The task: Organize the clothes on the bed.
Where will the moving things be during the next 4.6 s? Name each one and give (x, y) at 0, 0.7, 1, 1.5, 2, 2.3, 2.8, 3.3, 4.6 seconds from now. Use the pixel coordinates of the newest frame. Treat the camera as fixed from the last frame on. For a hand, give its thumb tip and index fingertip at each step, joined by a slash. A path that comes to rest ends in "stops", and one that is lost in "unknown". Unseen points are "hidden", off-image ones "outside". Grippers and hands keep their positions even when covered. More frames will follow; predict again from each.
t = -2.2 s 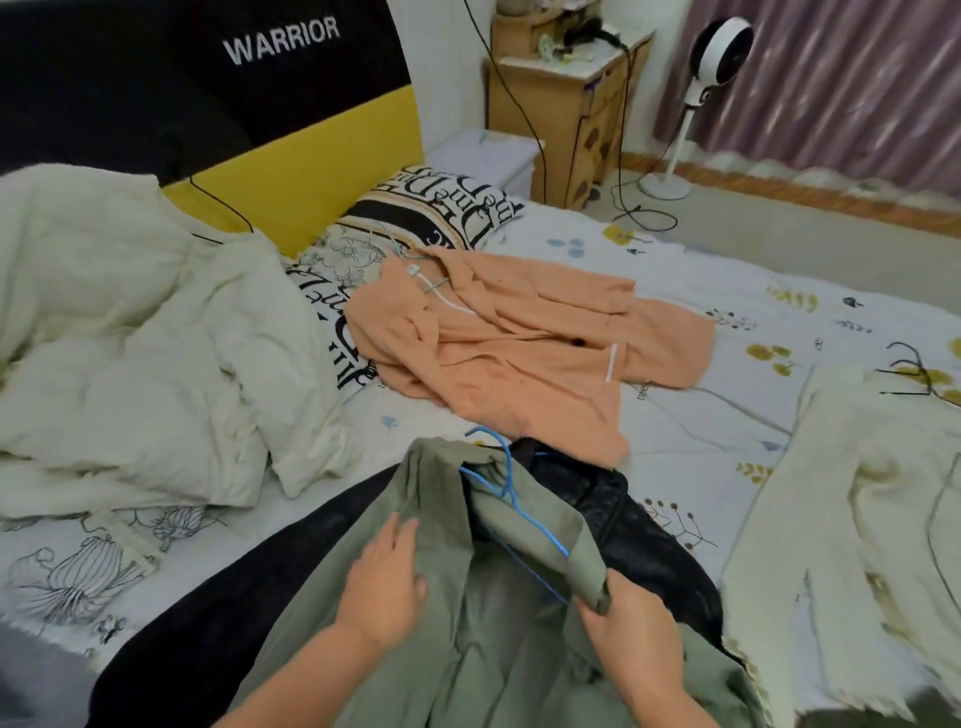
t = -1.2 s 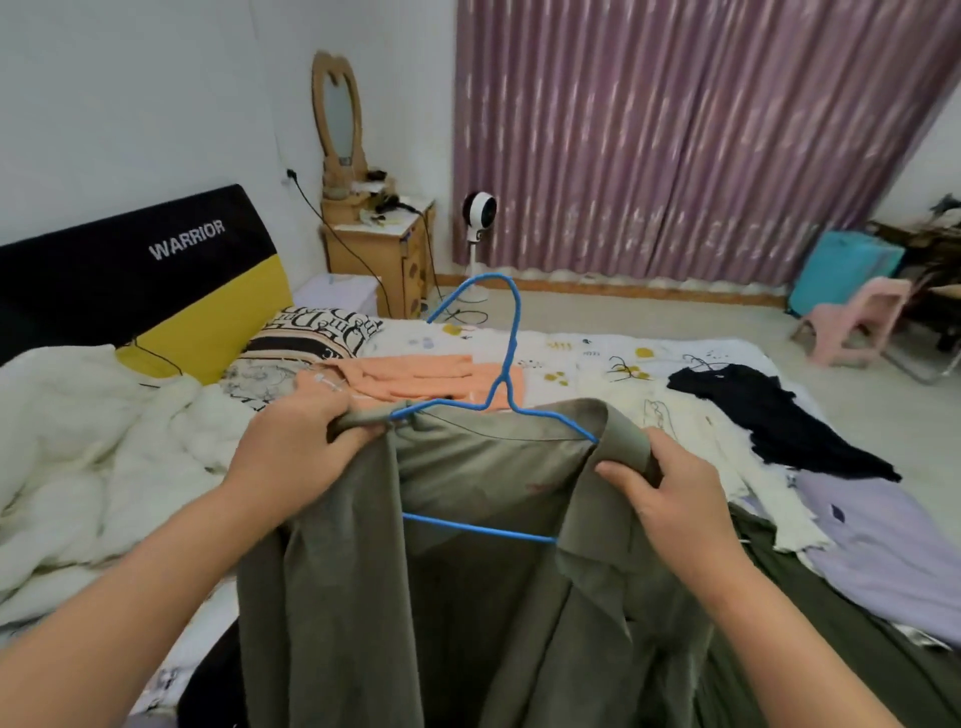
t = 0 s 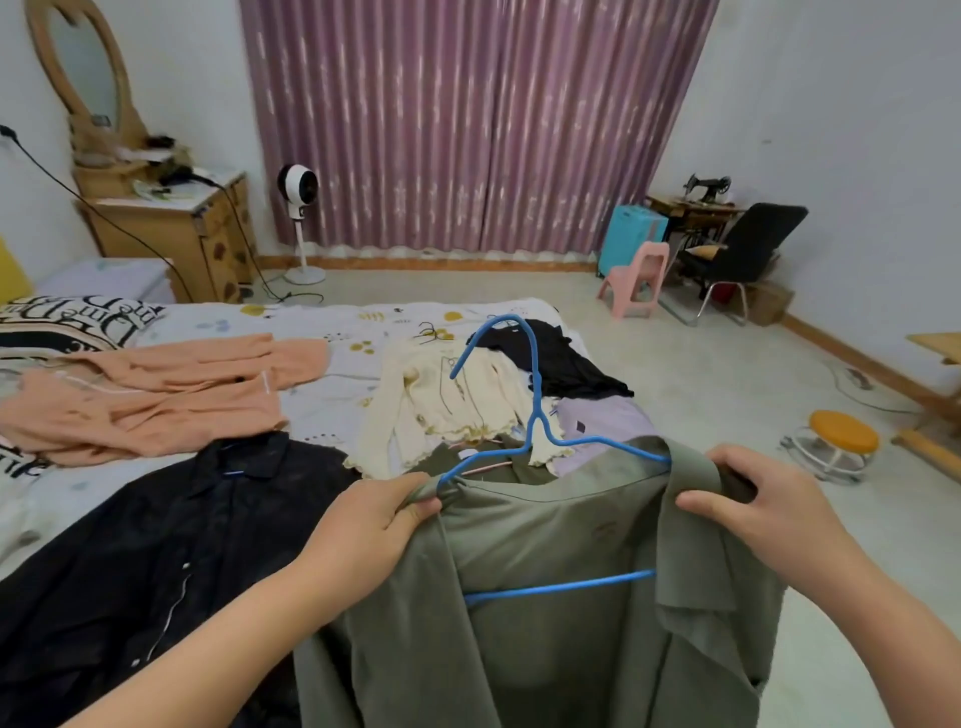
olive green shirt on blue hanger: (548, 645) (525, 485) (514, 461) (487, 502) (487, 531) stops
black leather jacket on blue hanger: (165, 585) (165, 585) (165, 585) (165, 585) (165, 585) (165, 585) (165, 585) (165, 585) (205, 547)
left hand: (440, 496)/(432, 524) (458, 388)/(459, 396) (457, 386)/(457, 390) (432, 436)/(431, 441) (447, 471)/(424, 484) (436, 464)/(427, 460) (395, 460)/(394, 468) (245, 499)/(230, 485) (139, 444)/(115, 417)
right hand: (673, 504)/(689, 495) (574, 369)/(600, 363) (549, 375)/(560, 378) (507, 444)/(515, 422) (498, 462)/(506, 442) (502, 454)/(505, 450) (460, 462)/(458, 463) (326, 461)/(327, 454) (247, 433)/(259, 438)

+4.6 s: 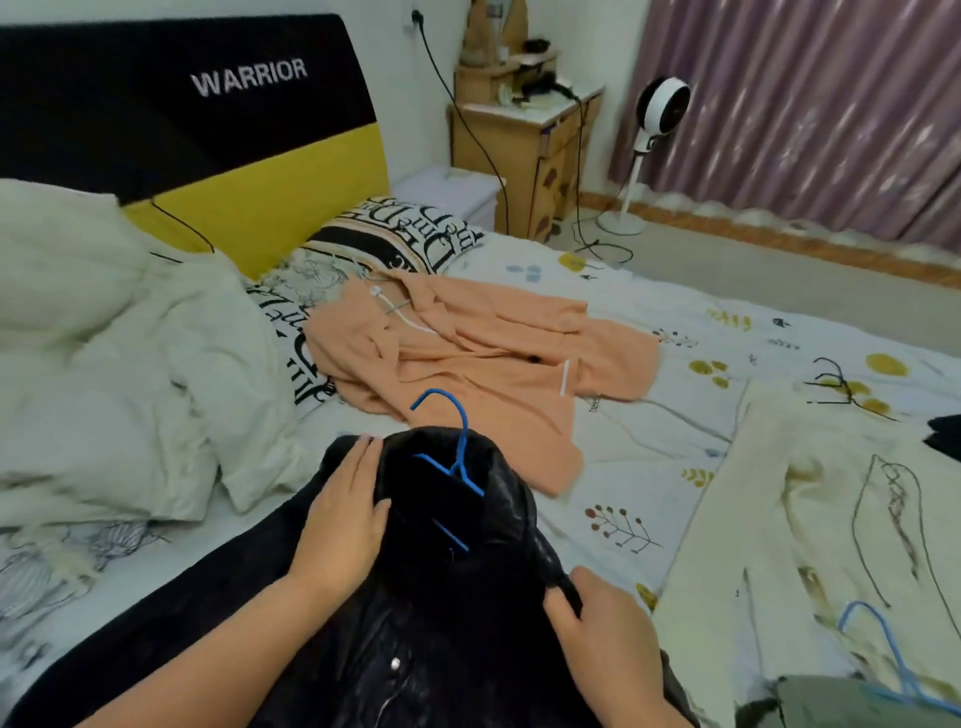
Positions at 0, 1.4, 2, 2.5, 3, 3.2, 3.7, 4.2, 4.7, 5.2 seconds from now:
black leather jacket on blue hanger: (420, 630) outside (21, 397) (125, 325) (232, 364) (228, 390) (217, 423) (280, 420) stops

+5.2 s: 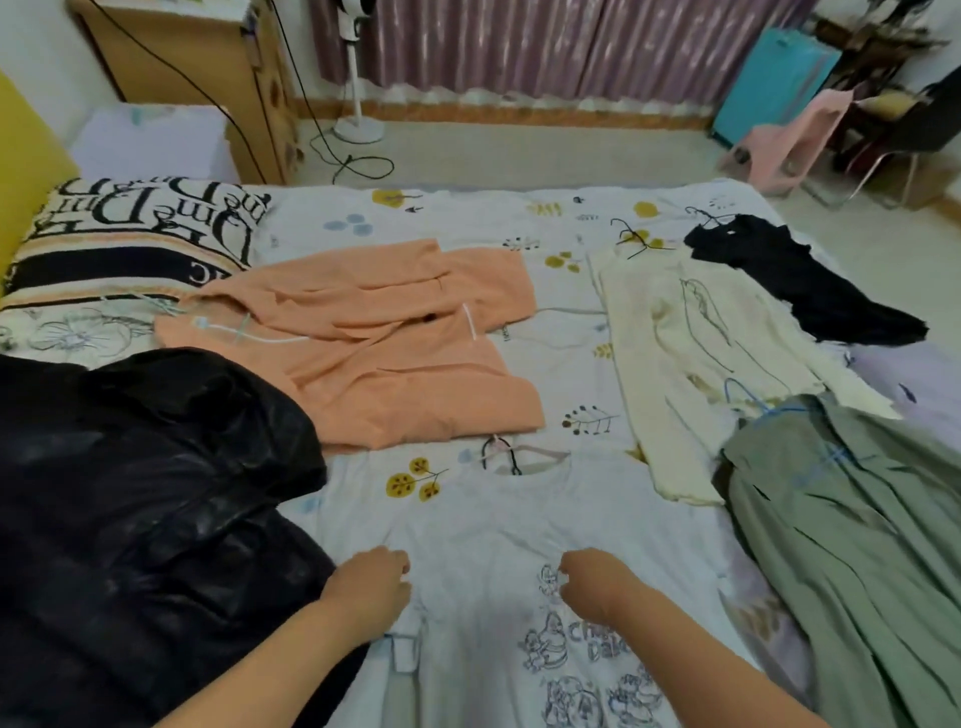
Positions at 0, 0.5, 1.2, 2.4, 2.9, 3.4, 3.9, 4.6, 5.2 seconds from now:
white cartoon T-shirt on pink hanger: (548, 630) (548, 630) (557, 587) outside hidden hidden outside outside outside
left hand: (407, 570)/(407, 563) (453, 507)/(432, 474) (458, 537)/(451, 514) unknown
right hand: (566, 580)/(566, 567) (596, 475)/(600, 444) (616, 503)/(635, 515) unknown

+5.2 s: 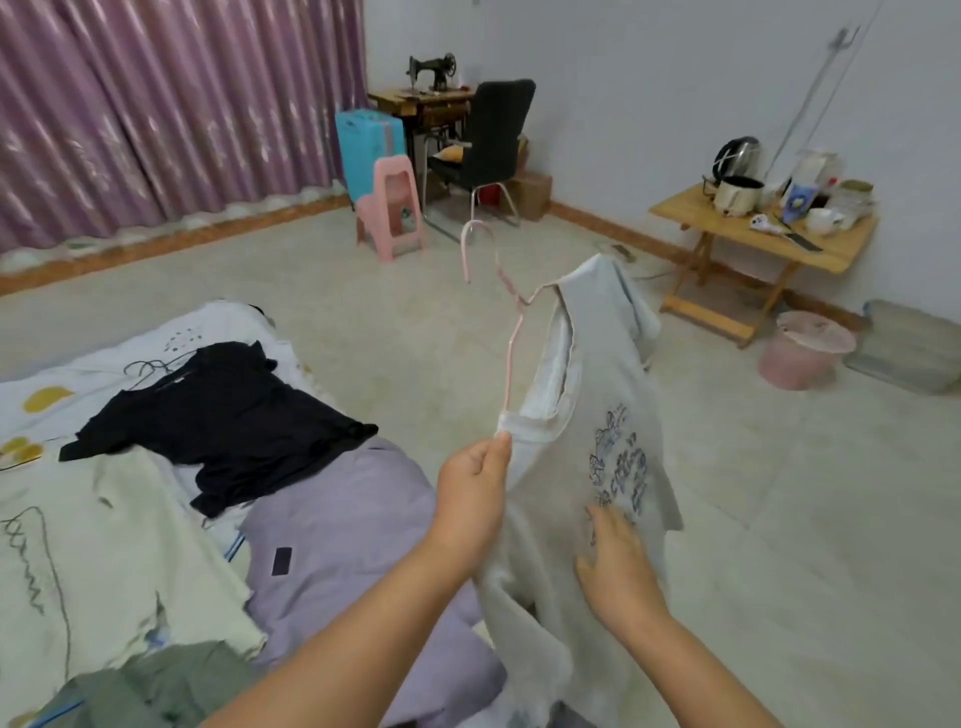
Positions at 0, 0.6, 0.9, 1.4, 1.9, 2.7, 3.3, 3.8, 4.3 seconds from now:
white cartoon T-shirt on pink hanger: (586, 495) (401, 555) (405, 574) (381, 557) (381, 557) (381, 557) (381, 557) hidden hidden
left hand: (503, 431)/(486, 470) (264, 580)/(272, 603) (271, 648)/(271, 634) (284, 649)/(284, 650) outside unknown
right hand: (581, 550)/(587, 501) (396, 591)/(401, 553) (373, 648)/(386, 613) (393, 620)/(389, 614) (434, 705)/(430, 671) unknown

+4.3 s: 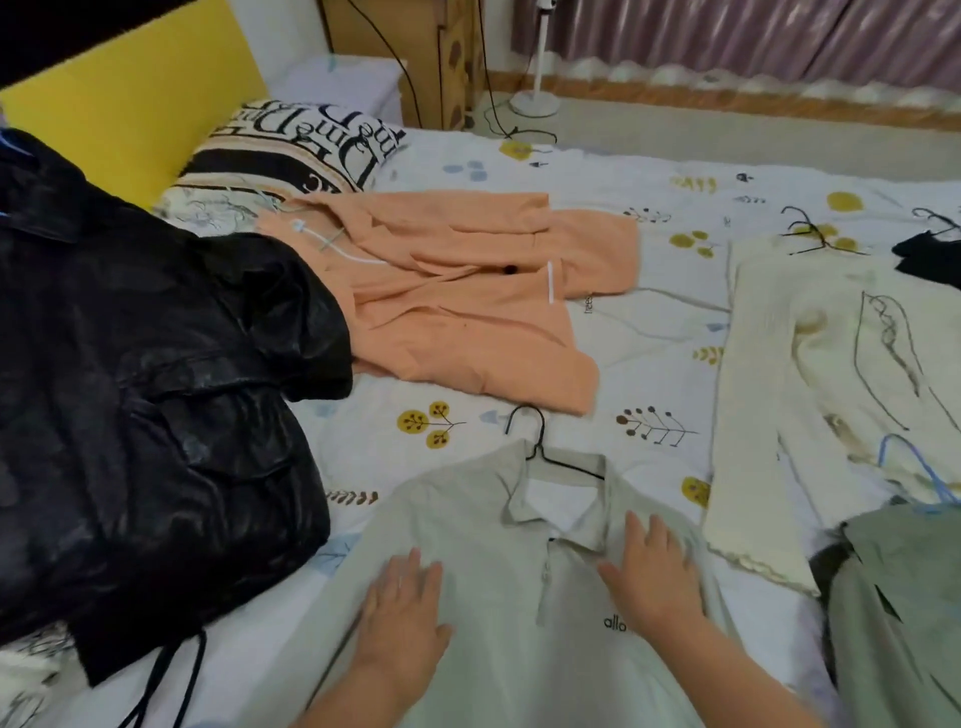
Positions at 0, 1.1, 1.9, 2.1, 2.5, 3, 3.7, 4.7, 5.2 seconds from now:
pale green zip jacket on black hanger: (526, 630) outside outside outside outside outside (454, 272) (449, 304) (449, 304)
left hand: (448, 618)/(434, 565) (415, 566)/(403, 593) unknown
right hand: (600, 552)/(630, 507) (715, 609)/(724, 625) unknown

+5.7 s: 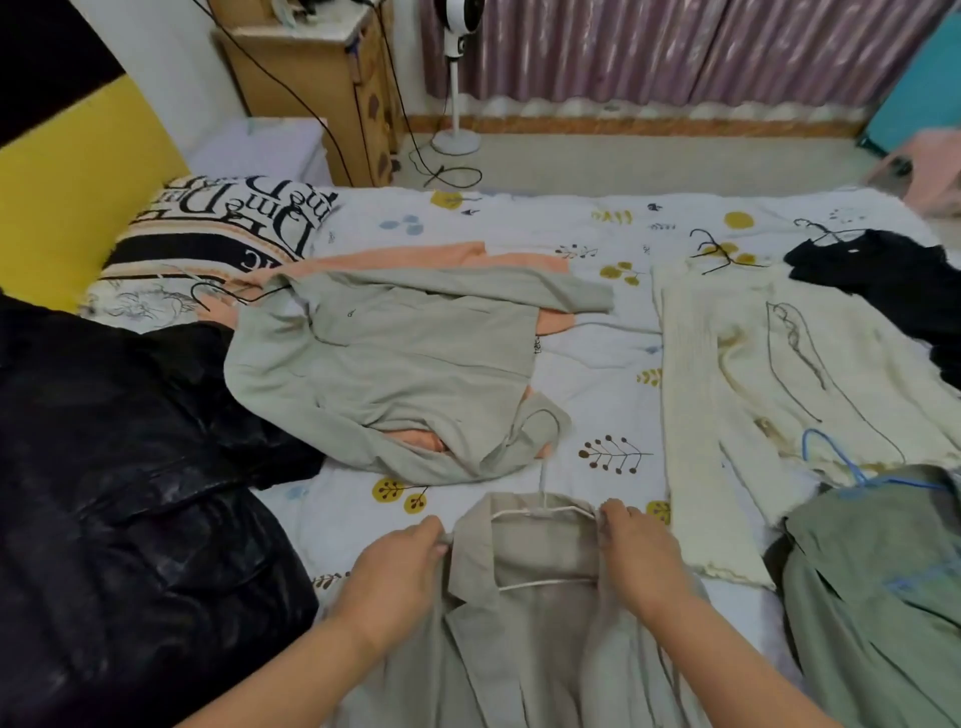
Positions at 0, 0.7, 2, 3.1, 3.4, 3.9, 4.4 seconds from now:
beige blazer on white hanger: (533, 653) hidden hidden hidden hidden outside outside
left hand: (446, 532)/(435, 551) outside unknown
right hand: (608, 521)/(602, 514) outside unknown

